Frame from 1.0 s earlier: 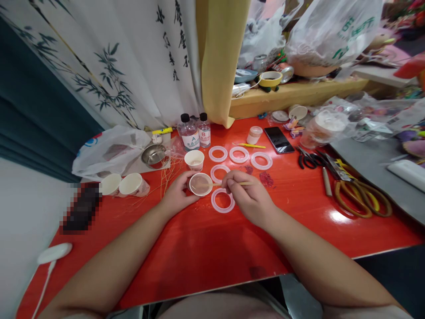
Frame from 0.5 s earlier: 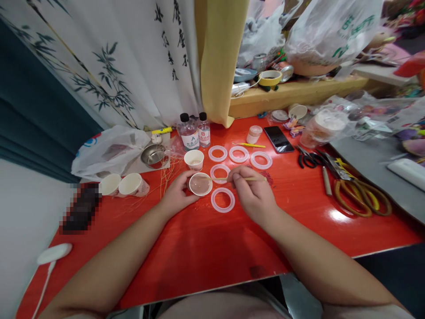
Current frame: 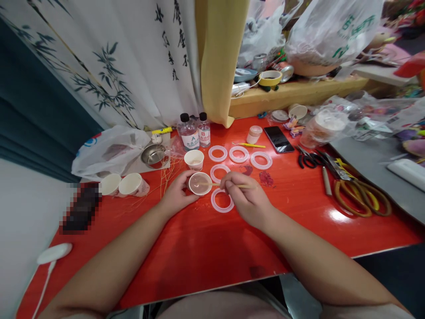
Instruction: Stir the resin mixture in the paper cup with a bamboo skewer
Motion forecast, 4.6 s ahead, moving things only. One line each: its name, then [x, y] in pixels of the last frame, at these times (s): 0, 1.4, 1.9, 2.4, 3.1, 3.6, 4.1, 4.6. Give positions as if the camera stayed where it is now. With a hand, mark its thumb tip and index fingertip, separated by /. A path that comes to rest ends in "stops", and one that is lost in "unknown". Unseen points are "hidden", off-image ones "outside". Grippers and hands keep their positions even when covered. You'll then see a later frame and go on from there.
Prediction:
bamboo skewer: [224, 185] [229, 184] [225, 187] [226, 185] [226, 183] [224, 184] [230, 180] [224, 186]

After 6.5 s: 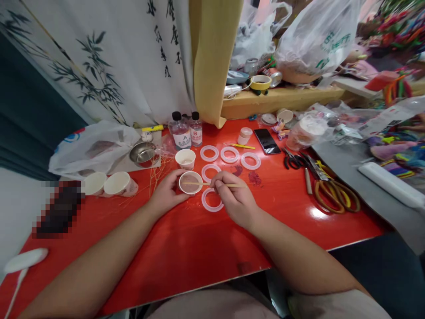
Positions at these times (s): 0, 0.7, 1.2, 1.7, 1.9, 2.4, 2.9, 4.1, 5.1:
bamboo skewer: [214, 184] [221, 185] [221, 183] [220, 181] [219, 182] [225, 182] [217, 182] [224, 177] [208, 179]
right hand: [215, 183]/[211, 191] [217, 182]/[214, 190] [219, 180]/[216, 188] [220, 179]/[217, 186] [221, 178]/[217, 186] [219, 179]/[216, 188] [219, 178]/[216, 186] [219, 175]/[216, 184] [209, 175]/[206, 185]

